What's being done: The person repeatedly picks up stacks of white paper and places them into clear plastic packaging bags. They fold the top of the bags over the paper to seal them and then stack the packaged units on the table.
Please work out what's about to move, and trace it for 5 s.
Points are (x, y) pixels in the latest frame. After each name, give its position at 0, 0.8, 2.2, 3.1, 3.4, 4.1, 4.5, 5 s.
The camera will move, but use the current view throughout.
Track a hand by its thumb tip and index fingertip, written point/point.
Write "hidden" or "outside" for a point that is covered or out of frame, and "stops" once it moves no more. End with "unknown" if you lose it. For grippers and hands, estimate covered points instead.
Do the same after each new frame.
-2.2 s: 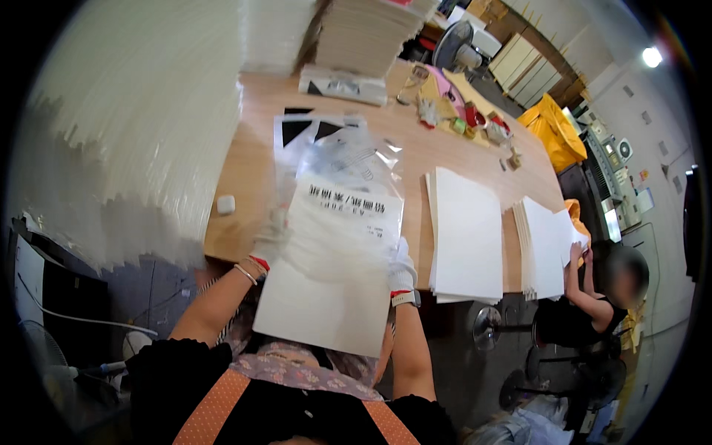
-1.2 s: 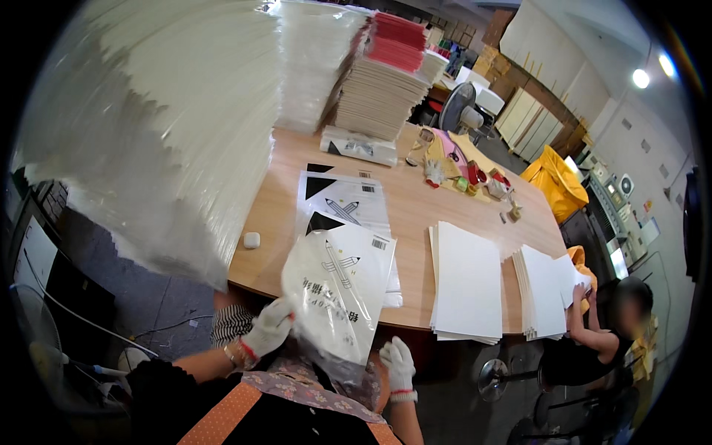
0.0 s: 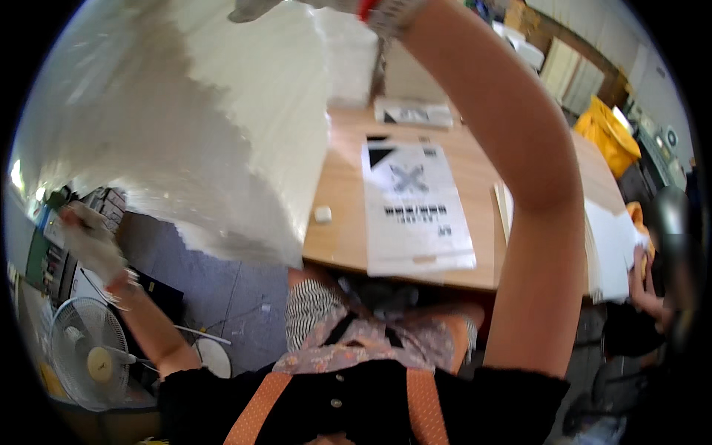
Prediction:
white paper stack: (518, 219) (518, 219) (518, 219) (540, 232) (513, 265) (492, 262) (454, 256) (419, 252)
left hand: (79, 211)/(83, 209) (410, 261)/(406, 260) (425, 180)/(428, 171) (445, 283)/(449, 277) (452, 284)/(457, 283) (424, 216)/(427, 190) (457, 238)/(451, 227) (396, 263)/(408, 250)
right hand: outside (453, 314)/(446, 311) (403, 206)/(405, 195) (510, 264)/(512, 264) (468, 310)/(469, 298) (469, 304)/(475, 295) (461, 298)/(468, 290) (456, 257)/(466, 251)

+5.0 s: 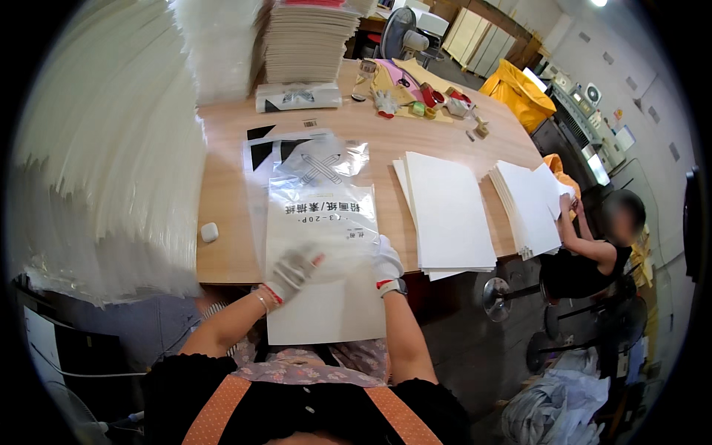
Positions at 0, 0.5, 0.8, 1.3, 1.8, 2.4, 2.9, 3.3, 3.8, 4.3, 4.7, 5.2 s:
white paper stack: (324, 261) (311, 278) (309, 257) (211, 239) hidden hidden hidden hidden hidden hidden hidden hidden
clear printed plastic bag: (323, 206) (312, 289) (309, 264) (287, 160) hidden hidden hidden hidden hidden hidden hidden hidden
white paper stack: (451, 211) (451, 211) (451, 211) (451, 211) (451, 211) (451, 211) (451, 211) (451, 211) (451, 211) (451, 215) (422, 263) (386, 274)
clear printed plastic bag: (267, 156) (267, 156) (267, 156) (267, 156) (267, 156) (267, 156) (310, 201) (305, 205) (314, 203) (307, 203) stops
left hand: (309, 264)/(318, 249) (261, 352)/(268, 343) (252, 338)/(253, 333) (268, 375)/(264, 373) unknown
right hand: (374, 246)/(385, 237) (358, 355)/(362, 335) (379, 341)/(378, 325) (332, 251)/(319, 232) unknown

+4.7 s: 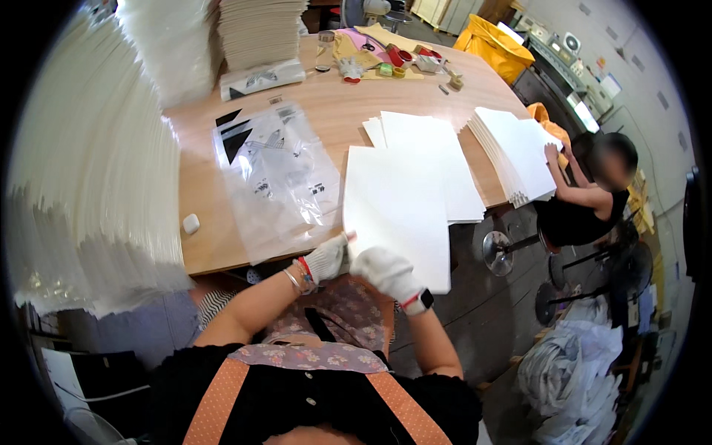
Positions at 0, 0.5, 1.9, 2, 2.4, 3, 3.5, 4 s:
white paper stack: (397, 217) (361, 231) (270, 253) (271, 248) (261, 230) (206, 72) hidden hidden
clear printed plastic bag: (278, 178) (278, 178) (297, 221) (296, 243) (284, 237) (254, 67) hidden hidden
left hand: (356, 238)/(366, 239) (354, 290)/(357, 265) (246, 287)/(243, 276) (249, 318)/(245, 303) (245, 319)/(245, 318) unknown
right hand: (366, 265)/(363, 259) (368, 259)/(365, 251) (354, 271)/(357, 253) (355, 295)/(357, 276) (368, 303)/(363, 287) (275, 122)/(266, 102) unknown

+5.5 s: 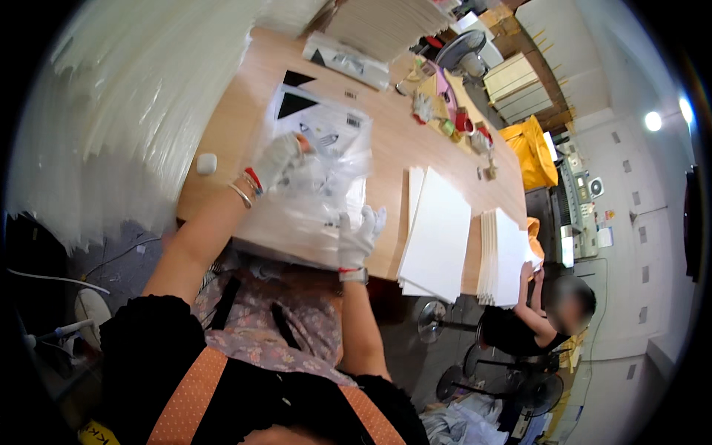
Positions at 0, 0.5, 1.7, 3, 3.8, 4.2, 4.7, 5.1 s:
white paper stack: (436, 234) (436, 234) (368, 259) (337, 233) (287, 253) (296, 217) (356, 108) hidden
clear printed plastic bag: (315, 178) (319, 181) (319, 185) (335, 209) (293, 260) (294, 230) (363, 139) hidden
left hand: (303, 145)/(305, 146) (339, 171)/(351, 142) (331, 323)/(345, 286) (390, 311)/(408, 295) (226, 298)/(220, 287) (211, 284)/(213, 276) (370, 375)/(383, 381) unknown
right hand: (340, 214)/(354, 208) (331, 235)/(336, 218) (364, 294)/(358, 282) (348, 283)/(360, 273) (331, 316)/(341, 299) (338, 329)/(342, 314) (349, 233)/(338, 205) unknown

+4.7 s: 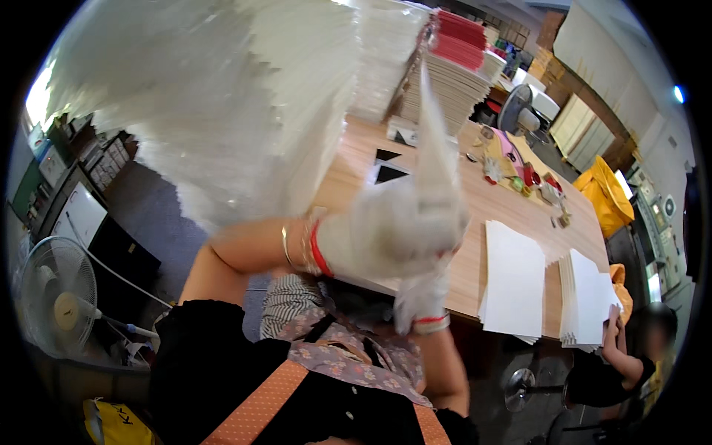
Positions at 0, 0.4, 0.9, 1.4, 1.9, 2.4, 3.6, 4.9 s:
white paper stack: (515, 278) (515, 278) (515, 278) (515, 278) (515, 278) (515, 278) (515, 278) (466, 313)
clear printed plastic bag: (389, 178) (389, 178) (389, 178) (389, 178) (389, 178) (428, 227) (441, 230) (412, 243)
right hand: (435, 248)/(428, 232) outside outside (187, 2)/outside (338, 308)/(339, 305) (404, 344)/(400, 341) (409, 282)/(408, 275) (447, 331)/(445, 326)

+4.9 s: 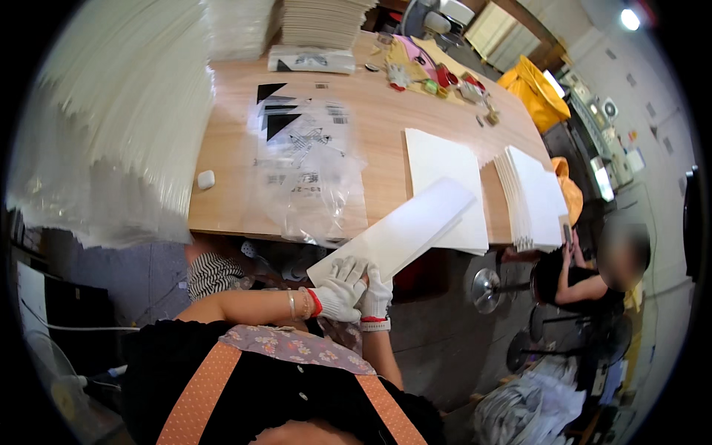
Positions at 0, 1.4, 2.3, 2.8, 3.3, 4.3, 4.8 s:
white paper stack: (395, 236) (310, 235) (324, 184) hidden hidden hidden hidden
clear printed plastic bag: (308, 178) (317, 200) (316, 180) hidden hidden hidden hidden
clear printed plastic bag: hidden (266, 194) (266, 194) (266, 194) (266, 194) (302, 166) (306, 159)
left hand: (352, 304)/(364, 279) (255, 239)/(257, 226) (297, 197)/(297, 190) unknown
right hand: (377, 265)/(374, 258) (360, 262)/(365, 248) (335, 244)/(341, 229) unknown

